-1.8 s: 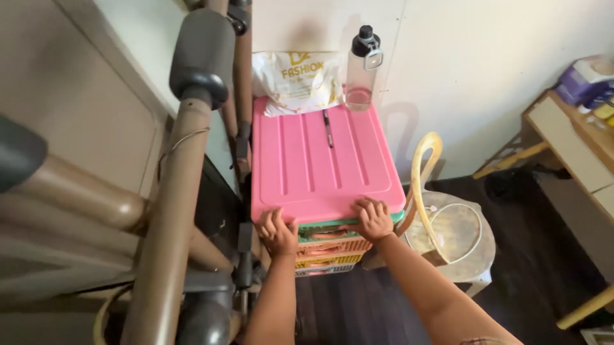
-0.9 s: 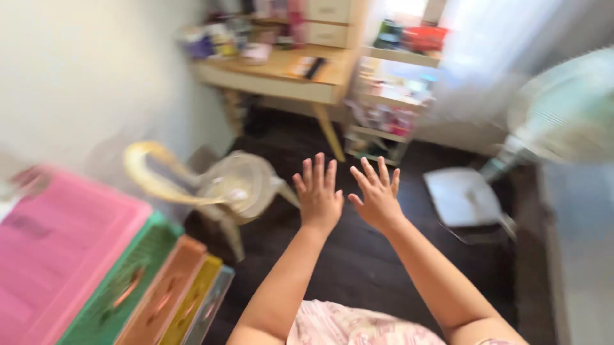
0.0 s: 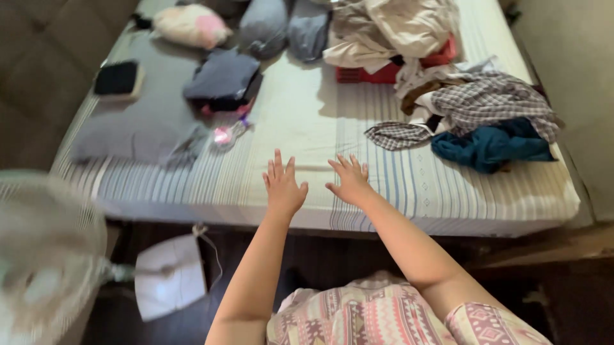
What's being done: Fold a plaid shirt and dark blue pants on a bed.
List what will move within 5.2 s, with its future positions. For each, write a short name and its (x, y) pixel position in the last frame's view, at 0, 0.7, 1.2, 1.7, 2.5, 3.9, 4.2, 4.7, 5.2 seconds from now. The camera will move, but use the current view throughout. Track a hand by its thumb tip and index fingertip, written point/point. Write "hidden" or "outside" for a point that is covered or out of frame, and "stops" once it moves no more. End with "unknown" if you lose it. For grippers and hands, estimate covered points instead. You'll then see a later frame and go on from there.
plaid shirt with white collar: (480, 105) (480, 105) (465, 111) (387, 114) (327, 85) (346, 63) (342, 88) (328, 86) (323, 124)
left hand: (305, 186)/(291, 159) (387, 128)/(387, 111) (393, 123)/(390, 123) (375, 130)/(376, 132) (288, 55)/(291, 54) outside (279, 48)/(279, 38) (296, 84)/(288, 71) (266, 132)/(264, 125)
right hand: (327, 188)/(330, 162) (434, 151)/(446, 142) (427, 119)/(428, 119) (416, 140)/(391, 147) (378, 79)/(368, 73) (431, 8)/(444, 11) (412, 45)/(409, 30) (357, 89)/(348, 74) (342, 111)/(341, 112)

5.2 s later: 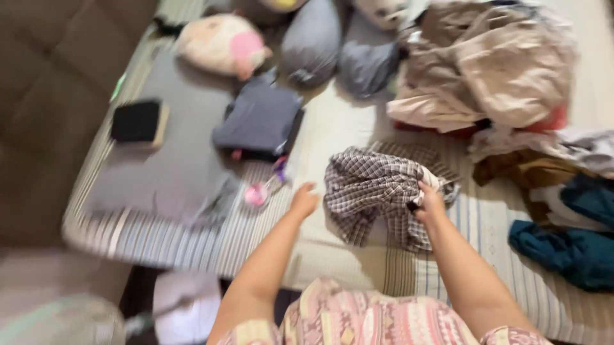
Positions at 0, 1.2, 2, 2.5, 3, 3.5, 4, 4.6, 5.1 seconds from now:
plaid shirt with white collar: (386, 192) (490, 178) (579, 210) outside outside outside outside (506, 218) (382, 211)
clear spray bottle with pink label: (263, 189) (406, 175) (458, 219) (487, 222) (436, 230) (461, 211) (535, 212) (292, 214) (321, 213)
left hand: (317, 196)/(313, 184) (430, 176)/(435, 166) (492, 219)/(480, 212) (524, 203)/(527, 190) (471, 222)/(461, 221) (492, 178)/(492, 167) (574, 175)/(568, 172) (336, 202)/(324, 188) (343, 184)/(346, 182)
right hand: (413, 183)/(410, 182) outside unknown

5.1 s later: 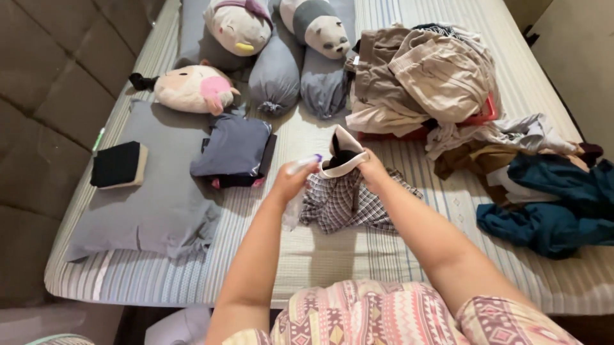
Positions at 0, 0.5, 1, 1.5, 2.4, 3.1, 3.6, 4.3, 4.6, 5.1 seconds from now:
plaid shirt with white collar: (353, 194) (332, 196) (339, 190) (336, 111) (358, 209) (374, 225) (391, 161) (378, 212) (377, 211) (362, 238)
clear spray bottle with pink label: (296, 194) (261, 206) (254, 211) (247, 216) stops
left hand: (312, 167)/(315, 167) (275, 192)/(262, 181) (278, 171)/(283, 155) (190, 41)/(186, 21) (354, 263)/(354, 250) (309, 212)/(308, 216) (255, 140)/(261, 136) (296, 246)/(299, 240) (306, 217)/(305, 215) (269, 261)/(274, 258)
right hand: (354, 159)/(352, 150) (333, 167)/(328, 163) (351, 162)/(358, 146) (442, 78)/(467, 47) (423, 251)/(421, 243) (415, 256)/(420, 240) (514, 166)/(511, 152) (479, 272)/(488, 272) (418, 276)/(421, 264) (400, 270)/(401, 258)

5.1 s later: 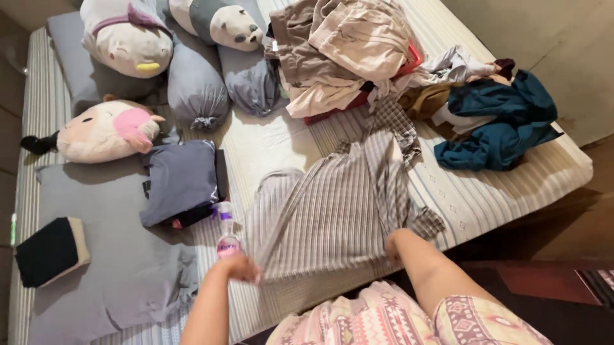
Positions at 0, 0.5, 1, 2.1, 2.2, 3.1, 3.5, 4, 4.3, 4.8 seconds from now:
plaid shirt with white collar: (336, 211) (323, 112) (323, 147) (349, 191) (348, 198) (315, 188) (283, 203) (292, 113) (319, 148) (322, 194)
left hand: (256, 273)/(259, 268) (168, 127)/(173, 122) (223, 238)/(220, 232) (296, 186)/(295, 184) (301, 182)/(299, 180) (212, 208)/(213, 197) (151, 224)/(150, 210) (138, 166)/(138, 159) (203, 203)/(202, 200) (222, 260)/(230, 257)
right hand: (379, 224)/(377, 213) (444, 59)/(439, 42) (432, 175)/(429, 159) (399, 211)/(398, 206) (400, 214)/(399, 209) (351, 183)/(338, 181) (348, 172)/(340, 165) (438, 64)/(438, 61) (446, 157)/(440, 152) (433, 212)/(426, 206)

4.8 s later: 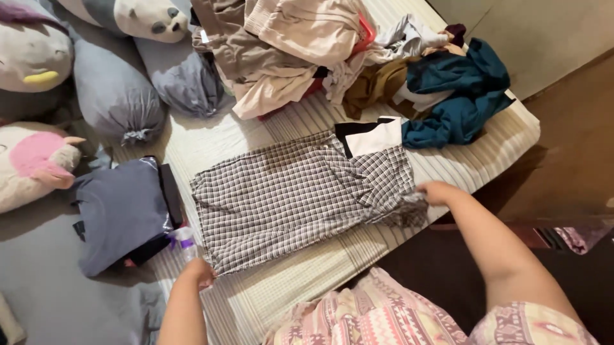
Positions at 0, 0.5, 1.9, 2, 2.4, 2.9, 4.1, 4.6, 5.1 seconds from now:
plaid shirt with white collar: (305, 194) (290, 195) (283, 192) (280, 196) (270, 200) (275, 207) (226, 188) (111, 201) (125, 195)
left hand: (208, 286)/(215, 279) (225, 236)/(221, 229) (334, 193)/(325, 180) (327, 195)/(317, 183) (254, 236)/(236, 242) (262, 244)/(263, 245) (192, 215)/(187, 208) (113, 222)/(101, 226) (111, 224)/(95, 237)
right hand: (424, 196)/(415, 189) (383, 172)/(391, 166) (319, 137)/(315, 132) (307, 136)/(303, 131) (288, 183)/(260, 183) (306, 202)/(280, 212) (227, 153)/(234, 153) (72, 156)/(86, 150) (111, 164)/(125, 150)

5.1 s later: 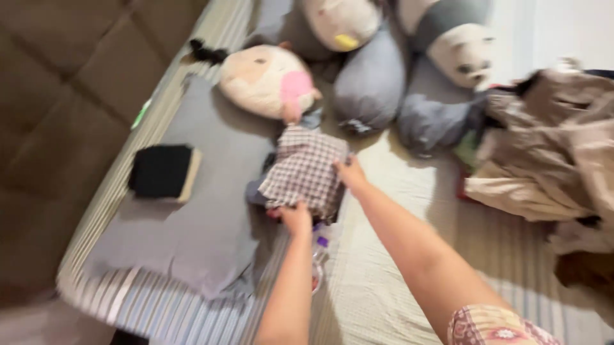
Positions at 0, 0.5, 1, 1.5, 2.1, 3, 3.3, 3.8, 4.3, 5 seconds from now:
plaid shirt with white collar: (305, 172) (287, 157) stops
left hand: (300, 198)/(281, 196) (404, 244)/(385, 227) (534, 303)/(528, 288) outside/(609, 331) (513, 280)/(512, 269) outside/(540, 342) outside (389, 248)/(402, 257) (340, 249)/(337, 242) (486, 320)/(511, 311)
right hand: (337, 157)/(350, 153) (540, 260)/(555, 248) outside outside (586, 344)/(580, 339) (493, 328)/(493, 307) outside/(543, 339) outside outside outside/(467, 340)

